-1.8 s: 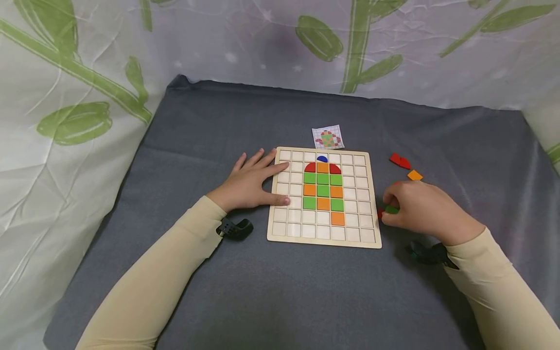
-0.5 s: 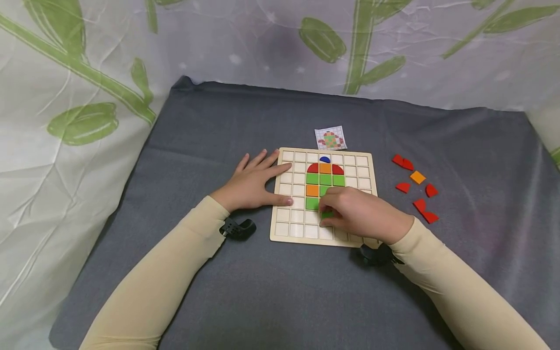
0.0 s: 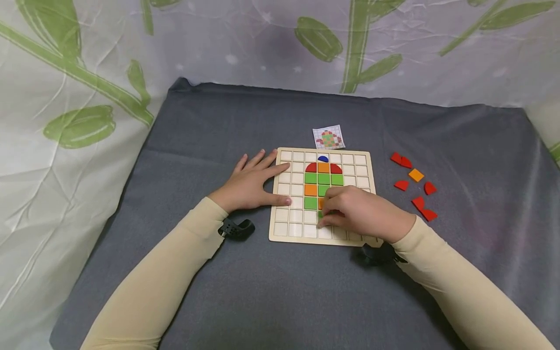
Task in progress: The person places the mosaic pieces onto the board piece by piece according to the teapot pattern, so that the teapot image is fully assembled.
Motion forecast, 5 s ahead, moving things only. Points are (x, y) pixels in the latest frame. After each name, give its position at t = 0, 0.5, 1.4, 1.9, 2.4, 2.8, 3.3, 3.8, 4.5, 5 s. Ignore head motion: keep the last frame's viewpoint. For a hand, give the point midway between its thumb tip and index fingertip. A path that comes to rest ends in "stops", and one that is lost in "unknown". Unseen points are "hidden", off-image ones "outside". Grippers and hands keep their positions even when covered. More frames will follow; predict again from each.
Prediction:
orange square tile: (417, 175) (415, 175) (414, 175) (409, 173) (373, 180) (337, 196) (312, 211) (310, 216) stops
right hand: (315, 223) (372, 183) (403, 178) (397, 175) (360, 187) (329, 199) (305, 216) (301, 220) (332, 200) (381, 169)

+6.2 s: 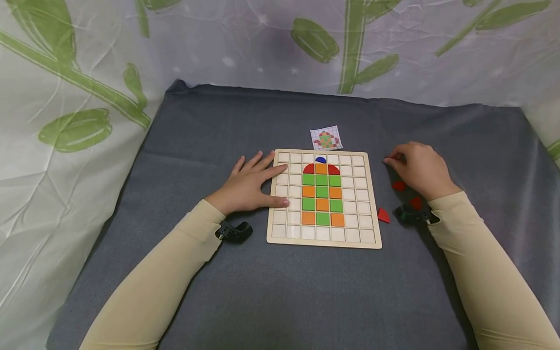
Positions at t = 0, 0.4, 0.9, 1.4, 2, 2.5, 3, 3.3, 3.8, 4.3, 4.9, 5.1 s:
red quarter-circle tile: (394, 159) (394, 159) (372, 169) (353, 181) (347, 181) stops
red quarter-circle tile: (403, 164) (403, 164) (403, 164) (403, 164) (403, 164) (402, 165) (402, 165) (401, 166) (397, 168) (372, 182) (361, 192) (361, 193)
right hand: (379, 163) (378, 163) (358, 173) (339, 186) (335, 185) (358, 178) (391, 167) (388, 169) (385, 171) (361, 189) (348, 197) (349, 197)

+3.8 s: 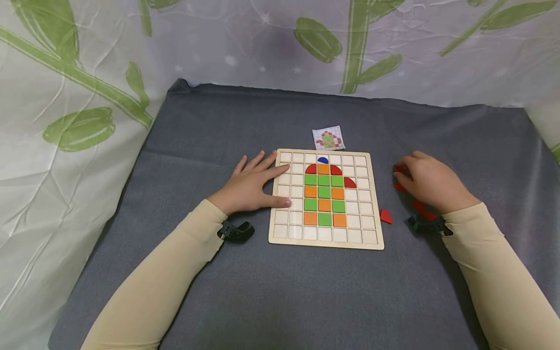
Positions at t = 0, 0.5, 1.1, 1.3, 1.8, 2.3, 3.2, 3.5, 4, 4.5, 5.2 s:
red quarter-circle tile: (400, 169) (374, 183) (363, 193) stops
red quarter-circle tile: (386, 217) (386, 217) (386, 217) (386, 217) (386, 217) (386, 217) (388, 209) (373, 209) (369, 213) (364, 209) (364, 208)
right hand: (387, 172) (363, 189) (350, 197) (351, 197) (358, 201) (375, 217) (374, 215) (361, 214) (362, 218) (356, 214) (358, 212)

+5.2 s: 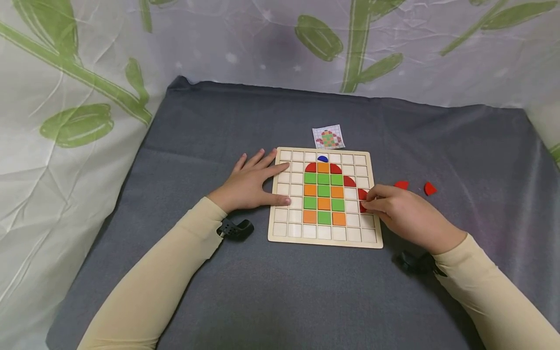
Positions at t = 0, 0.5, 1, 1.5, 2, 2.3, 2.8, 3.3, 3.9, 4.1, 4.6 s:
red quarter-circle tile: (402, 185) (402, 185) (401, 185) (401, 185) (400, 186) (399, 191) (381, 197) (355, 218) stops
right hand: (357, 211) (355, 214) (374, 202) (398, 189) (393, 190) (390, 194) (373, 202) (350, 224) (345, 224) (343, 224) (377, 209)

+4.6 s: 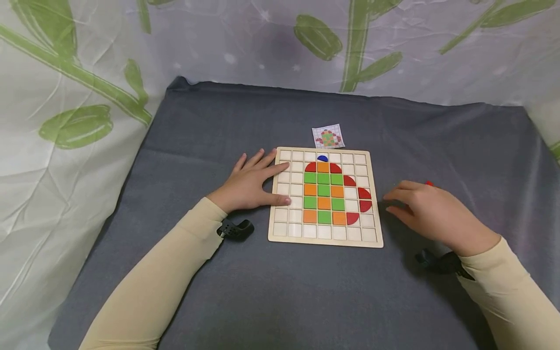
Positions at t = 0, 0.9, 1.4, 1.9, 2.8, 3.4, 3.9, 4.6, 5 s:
red quarter-circle tile: (418, 202) (417, 201) (418, 197) (397, 190) (301, 187) (298, 188) stops
right hand: (377, 208) (405, 203) (406, 204) (381, 197) (293, 190) (288, 192) (286, 192) (307, 191) (347, 189)

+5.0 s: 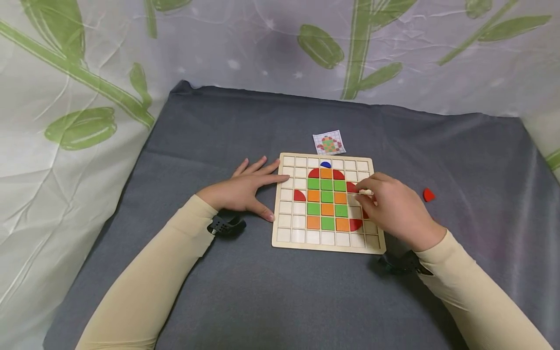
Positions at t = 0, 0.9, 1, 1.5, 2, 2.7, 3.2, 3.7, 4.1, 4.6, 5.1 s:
red quarter-circle tile: (429, 195) (427, 196) (425, 195) (414, 195) (410, 195) (367, 182) (310, 189) (288, 193) stops
right hand: (349, 195) (416, 195) (413, 196) (402, 200) (397, 197) (353, 189) (305, 195) (281, 196) (279, 197) (279, 198) (287, 200)

